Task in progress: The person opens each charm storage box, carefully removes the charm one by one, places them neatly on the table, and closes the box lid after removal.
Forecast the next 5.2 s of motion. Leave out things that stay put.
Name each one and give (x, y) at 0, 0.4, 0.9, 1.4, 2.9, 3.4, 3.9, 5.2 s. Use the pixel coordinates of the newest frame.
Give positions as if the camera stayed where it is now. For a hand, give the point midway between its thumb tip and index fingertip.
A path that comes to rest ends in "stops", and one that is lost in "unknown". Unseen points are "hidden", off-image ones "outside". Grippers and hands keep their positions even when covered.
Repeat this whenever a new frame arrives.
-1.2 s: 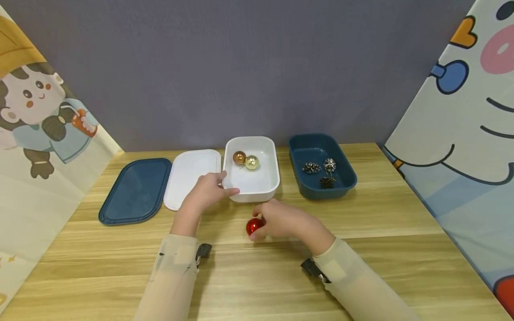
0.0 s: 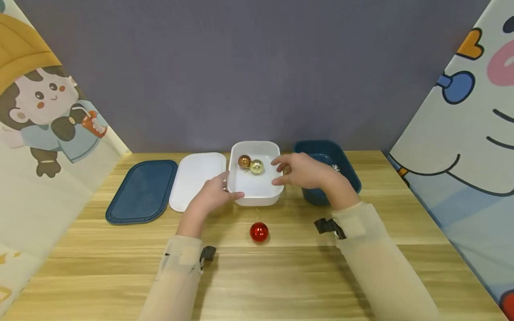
gold ball ornament: (256, 167) (256, 167) (255, 165) (256, 166) (281, 190) (295, 221) (294, 224) (299, 226)
right hand: (273, 174) (258, 153) (255, 160) (255, 169) (282, 194) (295, 225) (297, 229) (296, 230)

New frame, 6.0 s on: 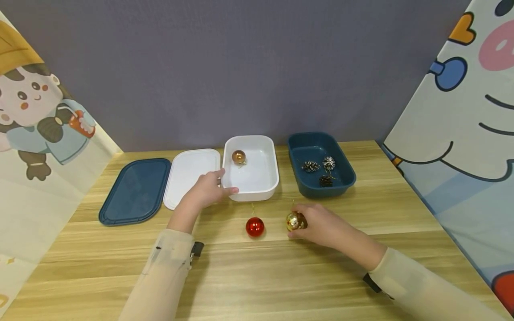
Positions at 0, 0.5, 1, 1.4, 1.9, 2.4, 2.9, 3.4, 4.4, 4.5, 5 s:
right hand: (293, 226) (297, 225) (300, 227) (294, 227) (294, 226) (297, 224) (302, 190) (273, 152) (237, 150) (234, 155) (232, 165)

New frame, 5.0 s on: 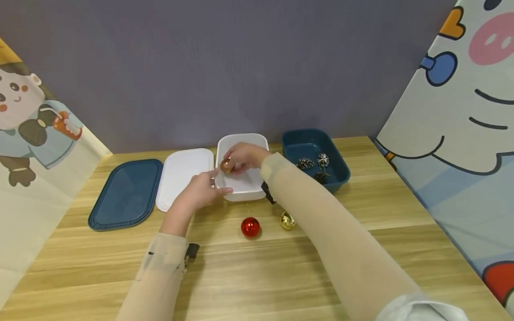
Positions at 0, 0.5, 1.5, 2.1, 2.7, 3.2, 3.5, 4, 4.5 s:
bronze ball ornament: (227, 166) (226, 164) (232, 171) (271, 185) (313, 182) (320, 208) (318, 214) stops
right hand: (226, 164) (221, 159) (230, 170) (273, 184) (314, 185) (322, 211) (320, 216) stops

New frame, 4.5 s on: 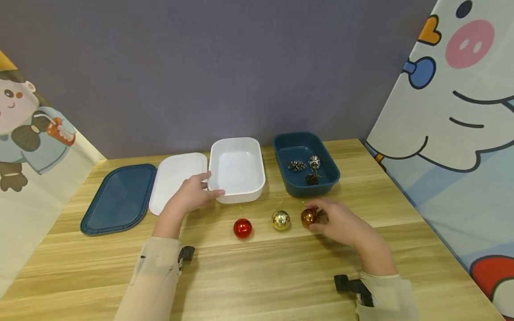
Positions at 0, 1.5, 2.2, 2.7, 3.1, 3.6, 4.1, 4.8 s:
left hand: (217, 183) (218, 183) (217, 182) (218, 183) (217, 182) (244, 156) (297, 156) (319, 179)
right hand: (310, 217) (314, 208) (326, 166) stops

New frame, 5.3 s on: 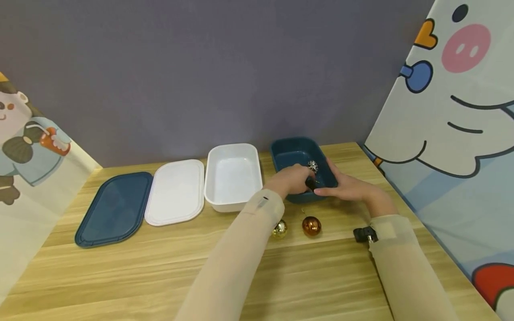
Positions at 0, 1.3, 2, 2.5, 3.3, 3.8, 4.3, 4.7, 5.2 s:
pine cone ornament: (310, 183) (301, 158) (285, 177) (233, 221) (239, 277) (239, 284) (241, 282) (244, 286) (244, 286)
left hand: (317, 187) (310, 158) (290, 178) (238, 225) (244, 283) (244, 287) (247, 283) (247, 267) (269, 214)

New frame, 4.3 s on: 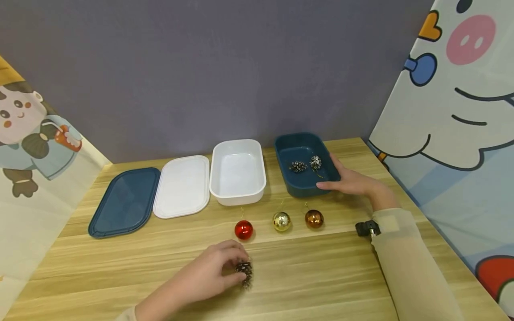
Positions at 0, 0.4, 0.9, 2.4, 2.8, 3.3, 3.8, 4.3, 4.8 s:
pine cone ornament: (297, 167) (297, 167) (297, 167) hidden hidden hidden (316, 148) (311, 147) (300, 167)
left hand: (250, 272) (250, 257) (271, 206) (310, 163) (306, 168) (315, 164) (324, 149) (322, 147) (314, 158)

